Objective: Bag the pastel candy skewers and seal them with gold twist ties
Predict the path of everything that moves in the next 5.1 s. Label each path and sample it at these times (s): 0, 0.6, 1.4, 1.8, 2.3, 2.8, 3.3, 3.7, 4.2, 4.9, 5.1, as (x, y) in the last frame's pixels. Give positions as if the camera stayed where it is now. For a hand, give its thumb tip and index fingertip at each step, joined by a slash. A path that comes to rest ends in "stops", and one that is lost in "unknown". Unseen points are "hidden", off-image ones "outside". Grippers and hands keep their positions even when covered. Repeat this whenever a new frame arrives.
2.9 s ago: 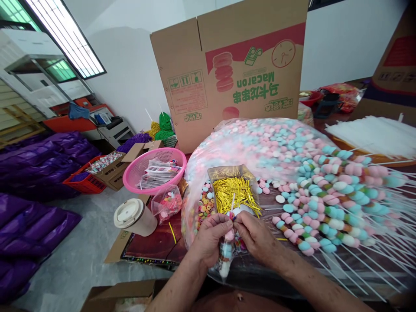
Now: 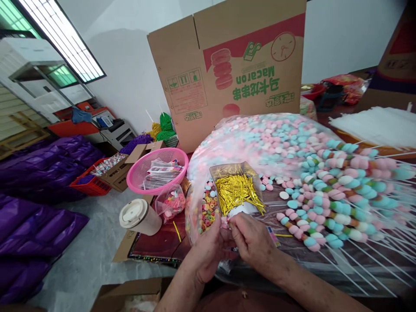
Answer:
bagged pastel candy skewer: (225, 231) (224, 212) (252, 185) (266, 188) outside hidden hidden hidden hidden hidden hidden
pastel candy skewer: (298, 231) (298, 231) (298, 231) (298, 231) (298, 231) (298, 231) (298, 231) (298, 231) (296, 229) (290, 247) (278, 246)
printed clear candy bag: hidden hidden hidden hidden hidden (248, 227) (244, 236) (263, 243) (261, 229) (253, 230) (268, 236)
left hand: (221, 214)/(243, 233) (235, 216)/(240, 221) (253, 247)/(254, 250) (258, 227)/(259, 238) (252, 234)/(247, 242) (255, 232)/(248, 232) (251, 223)/(249, 231) (266, 245)/(260, 251) (252, 231)/(255, 238) (243, 226)/(247, 228) (254, 224)/(252, 225)
right hand: (234, 227)/(232, 235) (234, 227)/(244, 235) (239, 194)/(239, 198) (260, 187)/(256, 202) (348, 249)/(329, 256) unknown

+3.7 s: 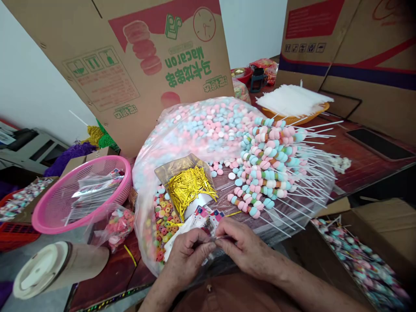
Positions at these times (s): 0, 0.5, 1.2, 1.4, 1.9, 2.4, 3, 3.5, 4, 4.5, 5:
pastel candy skewer: (244, 205) (244, 207) (239, 228) (229, 233) (199, 217) (187, 208) (191, 238) (194, 272) (201, 259) (188, 259) (191, 253)
printed clear candy bag: (209, 243) (208, 227) (196, 234) (211, 234) (193, 217) (185, 211) (192, 235) (188, 277) (197, 261) (185, 260) (186, 256)
gold twist tie: (234, 214) (234, 214) (234, 214) (234, 214) (234, 214) (234, 214) (234, 214) (234, 214) (234, 214) (230, 217) (213, 216)
left hand: (213, 243)/(209, 250) (198, 234)/(204, 238) (185, 235)/(191, 234) (196, 228)/(196, 229) (183, 195)/(191, 197) (200, 208)/(216, 219) (197, 242)/(199, 234) (205, 251)/(207, 263) (214, 265)/(214, 272) (197, 237)/(197, 236) (195, 227)/(197, 229)
right hand: (218, 239)/(220, 244) (252, 217)/(258, 228) (284, 232)/(266, 229) (269, 235)/(254, 234) (216, 238)/(217, 250) (210, 233)/(209, 244) (208, 226)/(212, 233) (200, 241)/(203, 252) (212, 259)/(211, 260) (226, 220)/(226, 226) (214, 218)/(211, 224)

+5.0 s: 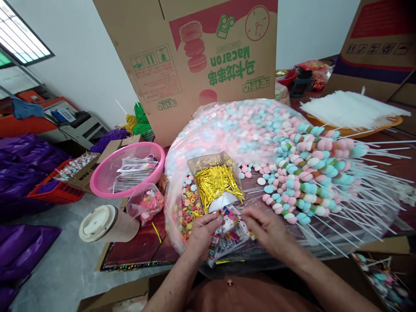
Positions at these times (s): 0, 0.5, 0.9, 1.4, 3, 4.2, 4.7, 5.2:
pastel candy skewer: (213, 243) (218, 251) (216, 258) (221, 229) hidden hidden hidden hidden
printed clear candy bag: (213, 243) (218, 251) (215, 261) (221, 232) hidden hidden hidden hidden
pastel candy skewer: hidden hidden hidden hidden (290, 211) (283, 207) (284, 206) (253, 218)
printed clear candy bag: hidden hidden hidden hidden (235, 227) (233, 216) (227, 216) (233, 212)
gold twist tie: (239, 213) (225, 220) (227, 230) (227, 209) hidden hidden hidden hidden
left hand: (225, 219)/(225, 221) (224, 224)/(229, 224) (226, 237)/(229, 231) (220, 214)/(214, 207) (235, 217)/(233, 226) (229, 218)/(222, 233) (216, 219)/(219, 227) (227, 209)/(217, 213)
right hand: (245, 215)/(240, 220) (225, 221)/(222, 198) (223, 239)/(226, 249) (230, 216)/(232, 225) (301, 233)/(296, 216) (287, 215)/(296, 230) (324, 231)/(310, 221) (298, 241)/(282, 235)

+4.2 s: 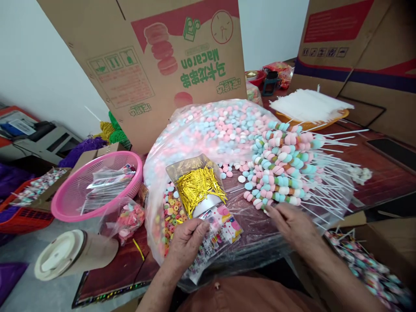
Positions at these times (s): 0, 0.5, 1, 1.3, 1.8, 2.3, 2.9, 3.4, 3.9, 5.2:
pastel candy skewer: (260, 204) (260, 203) (233, 220) (229, 225) (231, 219) (235, 226) (214, 218) (198, 203) (188, 201) (198, 270)
printed clear candy bag: (213, 221) (206, 222) (212, 218) (211, 220) (208, 217) (217, 223) (210, 215) (198, 203) (188, 201) (198, 269)
left hand: (208, 225)/(204, 241) (194, 228)/(199, 235) (204, 215)/(196, 220) (201, 211)/(196, 217) (198, 209)/(197, 220) (205, 212)/(204, 222) (199, 187)/(204, 190) (216, 204)/(229, 215) (205, 200)/(219, 206) (218, 275)/(212, 274)
right hand: (263, 212)/(273, 225) (295, 222)/(283, 214) (274, 236)/(259, 232) (266, 239)/(253, 236) (267, 236)/(257, 232) (270, 240)/(258, 237) (238, 239)/(232, 245) (224, 227)/(218, 234) (219, 232)/(216, 241) (217, 261)/(214, 261)

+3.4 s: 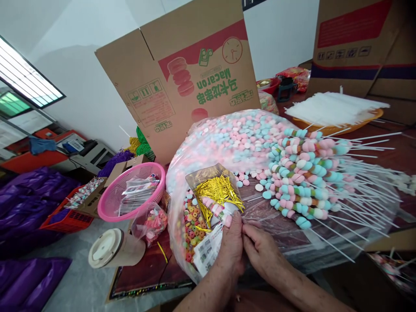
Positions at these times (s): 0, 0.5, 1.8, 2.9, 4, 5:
pastel candy skewer: (217, 210) (207, 208) (219, 276) (198, 249) (202, 230) (204, 268)
printed clear candy bag: (217, 210) (207, 208) (219, 276) (198, 249) (202, 230) (203, 271)
gold twist tie: hidden hidden hidden hidden (219, 194) (208, 229)
left hand: (234, 211)/(247, 223) (224, 208)/(237, 214) (239, 284)/(233, 282) (199, 229)/(195, 221) (201, 211)/(202, 209) (207, 240)/(210, 230)
right hand: (243, 235)/(237, 241) (238, 240)/(236, 249) (238, 269)/(235, 270) (225, 202)/(225, 205) (222, 198)/(220, 203) (204, 242)/(212, 253)

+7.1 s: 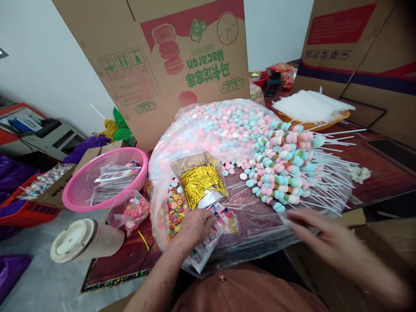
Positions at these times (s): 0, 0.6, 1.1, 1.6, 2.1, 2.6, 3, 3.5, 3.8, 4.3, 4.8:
pastel candy skewer: (269, 200) (269, 200) (268, 192) (257, 185) (241, 206) (241, 212) (219, 199) (196, 199) (194, 194) (194, 205) (189, 205)
printed clear candy bag: (213, 224) (214, 219) (223, 208) (210, 202) (212, 209) (214, 211) (203, 193) (192, 196) (193, 194) (197, 208) (193, 210)
left hand: (216, 219)/(215, 228) (219, 215)/(216, 220) (221, 212)/(219, 221) (200, 209)/(206, 207) (201, 209)/(204, 212) (204, 205)/(204, 209) (180, 183)/(172, 173) (199, 187)/(207, 200) (213, 198)/(224, 208) (175, 179)/(182, 186) (163, 178)/(176, 187)

